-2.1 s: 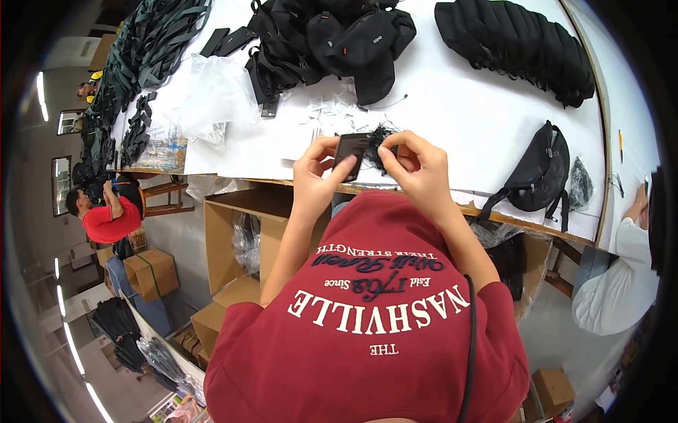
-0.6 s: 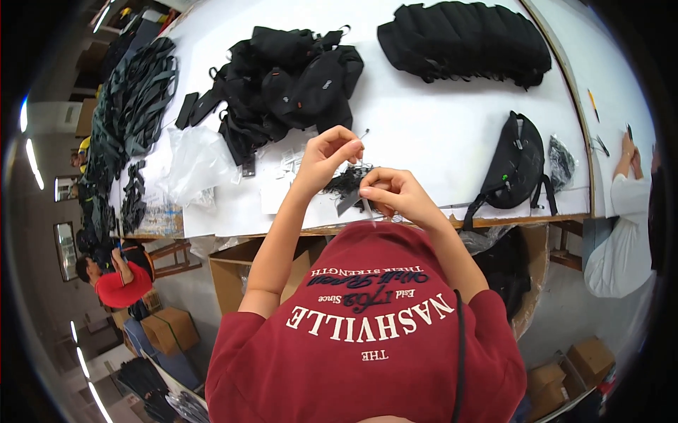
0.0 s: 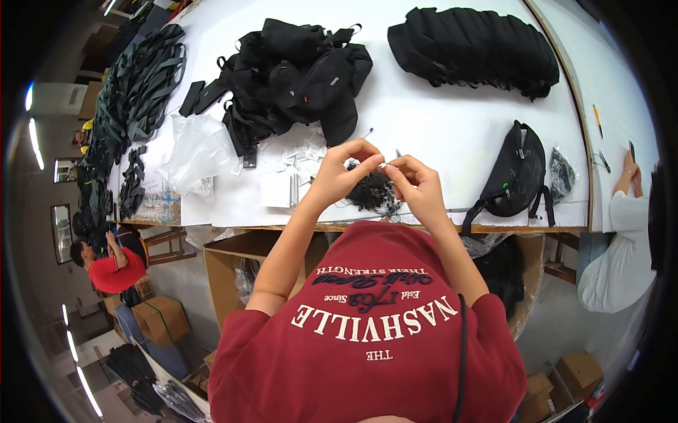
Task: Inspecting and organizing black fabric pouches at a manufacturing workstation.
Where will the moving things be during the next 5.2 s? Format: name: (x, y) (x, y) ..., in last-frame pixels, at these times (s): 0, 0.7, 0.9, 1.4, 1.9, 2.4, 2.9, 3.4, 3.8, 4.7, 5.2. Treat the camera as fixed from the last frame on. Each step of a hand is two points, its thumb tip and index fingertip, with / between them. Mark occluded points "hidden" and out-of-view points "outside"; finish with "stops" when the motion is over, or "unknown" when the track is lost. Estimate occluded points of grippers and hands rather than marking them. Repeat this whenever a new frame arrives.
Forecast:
black fabric zip pouch: (326, 80) (337, 91) (335, 92) (339, 92) (406, 166) (412, 178) (405, 205) (407, 216) (408, 217) (421, 217) (412, 188)
black and white hang tags with string: (394, 188) (399, 196) (398, 199) (398, 196) (402, 204) (407, 214) (412, 225) (409, 231) (411, 231) hidden hidden
left hand: (379, 162)/(378, 161) (321, 121)/(317, 116) (345, 133)/(334, 114) (338, 131)/(330, 128) (398, 174)/(401, 169) (394, 188)/(394, 183) (393, 192)/(393, 189) (404, 208)/(404, 206) (405, 206)/(405, 204) (446, 268)/(440, 260) (396, 205)/(406, 189)
right hand: (385, 172)/(384, 173) (401, 182)/(395, 183) (399, 184)/(395, 184) (399, 189)/(395, 189) (407, 180)/(405, 180) (402, 195)/(404, 192) (424, 201)/(429, 195) (416, 204)/(420, 190) (416, 205)/(421, 194) (401, 206)/(416, 198) (437, 198)/(445, 194)

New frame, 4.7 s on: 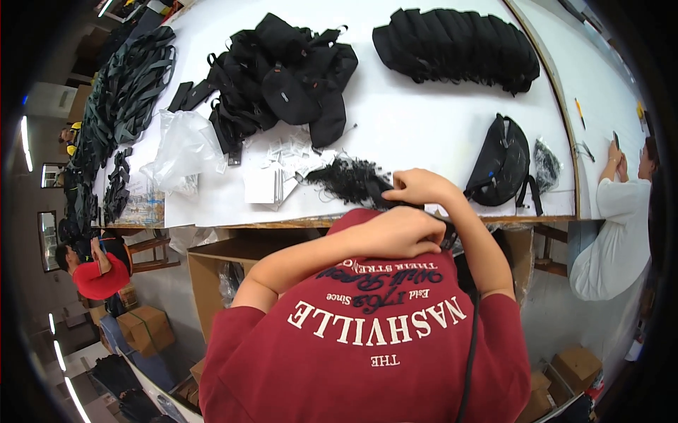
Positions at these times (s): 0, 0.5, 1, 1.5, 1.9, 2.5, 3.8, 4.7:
black fabric zip pouch: (408, 206) (399, 174) (402, 160) (378, 199) (376, 206) (376, 217) (350, 195) (360, 219)
left hand: (437, 252)/(431, 244) (383, 191)/(393, 173) (363, 173)/(374, 166) (355, 210)/(362, 203) (355, 220)/(366, 214) (360, 219)/(367, 211) (338, 204)/(346, 186) (357, 242)/(381, 234)
right hand: (387, 196)/(402, 189) (425, 178)/(432, 173) (445, 173)/(449, 167) (408, 210)/(406, 201) (400, 212)/(403, 207) (394, 221)/(392, 215) (430, 209)/(430, 210) (378, 201)/(384, 208)

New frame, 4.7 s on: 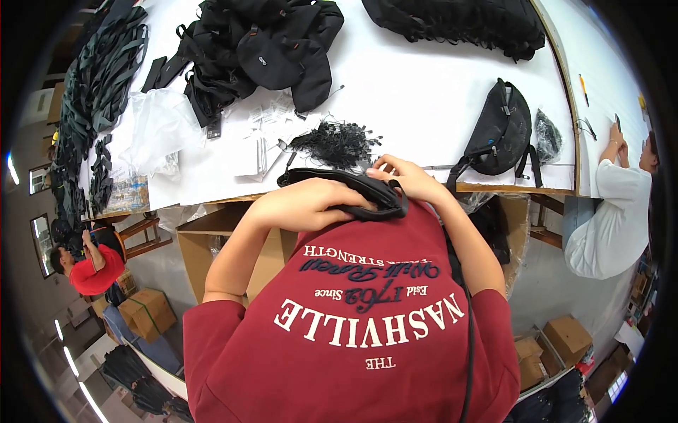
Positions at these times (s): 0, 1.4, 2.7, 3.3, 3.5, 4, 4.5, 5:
black fabric zip pouch: (350, 192) (350, 187) (349, 190) (356, 165) (363, 159) (367, 161) (359, 158) (371, 127)
black and white hang tags with string: hidden (401, 125) (361, 137) (420, 100) (420, 94) (375, 158) hidden hidden
left hand: (347, 218)/(373, 208) (353, 211)/(373, 198) (352, 214)/(371, 202) (334, 182)/(331, 170) (338, 172)/(336, 161) (358, 164)/(360, 155) (287, 116)/(271, 110) (355, 127)/(348, 110)
right hand: (369, 170)/(376, 176) (410, 113)/(396, 123) (371, 130)/(373, 156) (426, 101)/(423, 107) (429, 99)/(424, 101) (381, 170)/(392, 168) (392, 175)/(404, 170) (396, 153)/(403, 146)

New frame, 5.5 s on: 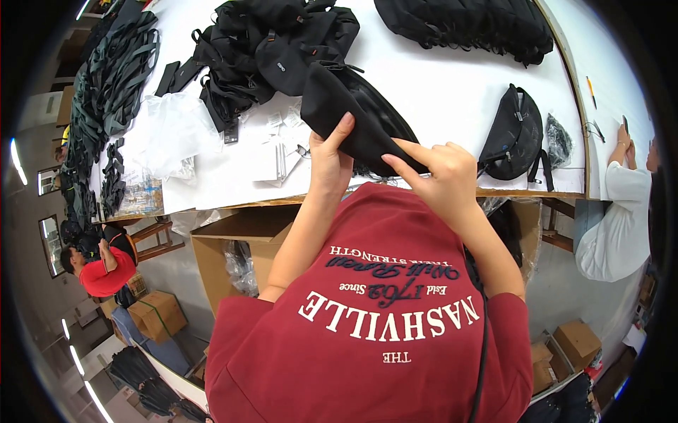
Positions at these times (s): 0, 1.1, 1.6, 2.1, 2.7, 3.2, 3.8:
black fabric zip pouch: (355, 118) (391, 141) (393, 154) (364, 119) (356, 110) (403, 139) (397, 199)
left hand: (347, 116)/(348, 103) (394, 147)/(399, 125) (398, 91)/(405, 92) (353, 33)/(370, 43) (324, 29)/(349, 33) (340, 114)/(350, 106) (349, 197)/(351, 185)
right hand: (396, 160)/(403, 145) (433, 96)/(437, 85) (428, 102)/(431, 96) (400, 164)/(400, 158) (411, 149)/(410, 134) (434, 145)/(427, 121) (445, 187)/(447, 179)

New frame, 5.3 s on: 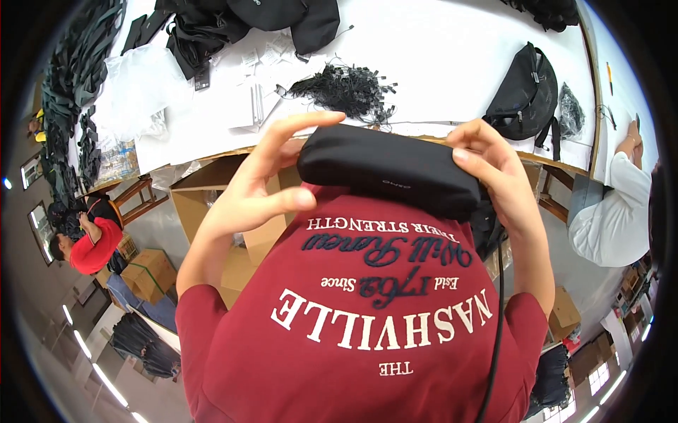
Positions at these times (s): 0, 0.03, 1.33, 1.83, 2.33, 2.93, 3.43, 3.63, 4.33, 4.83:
black fabric zip pouch: (390, 169) (390, 170) (413, 26) stops
black and white hang tags with string: hidden hidden hidden hidden hidden (282, 103) (323, 135) (328, 138) (334, 157) (339, 177)
left hand: (323, 179)/(332, 133) (324, 181)/(334, 129) (239, 109)/(212, 105) (220, 101)/(214, 111) (212, 113)/(203, 107) (304, 107)/(280, 88) (339, 134)/(335, 122) (338, 136)/(331, 131) (351, 161)/(351, 144) (343, 152)/(351, 154)
right hand: (456, 160)/(452, 153) (457, 151)/(449, 143) (419, 66)/(433, 40) (394, 88)/(399, 82) (441, 96)/(447, 95) (406, 101)/(412, 96) (368, 127)/(372, 121) (364, 129)/(368, 121) (374, 147)/(379, 137) (371, 155)/(372, 146)

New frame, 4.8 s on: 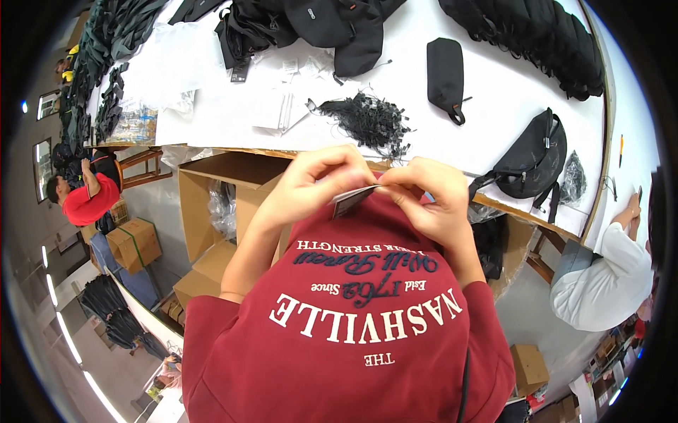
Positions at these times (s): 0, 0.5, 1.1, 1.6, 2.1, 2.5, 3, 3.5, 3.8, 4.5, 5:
black fabric zip pouch: (318, 19) (318, 19) (323, 25) (346, 59) (367, 140) (372, 158) (371, 175) (376, 169) (381, 175) (381, 178) (393, 159)
black and white hang tags with string: (353, 199) (370, 165) (415, 140) (404, 131) (398, 170) (393, 203) (383, 213) (390, 207) (387, 207) (385, 214) (369, 212)
left hand: (361, 178)/(367, 181) (373, 109)/(371, 111) outside (326, 74)/(343, 53) (362, 163)/(367, 149) (356, 164)/(354, 159) (368, 187)/(367, 183) (376, 186)/(375, 182) (374, 184)/(374, 179) (381, 184)/(383, 157) (374, 172)/(381, 158)
right hand: (384, 186)/(388, 178) (391, 145)/(385, 152) (430, 137)/(423, 141) (412, 138)/(409, 139) (379, 170)/(381, 162) (374, 173)/(376, 170) (383, 195)/(389, 188) (395, 187)/(404, 171) (389, 186)/(394, 175) (390, 187)/(400, 171) (397, 194)/(400, 175)

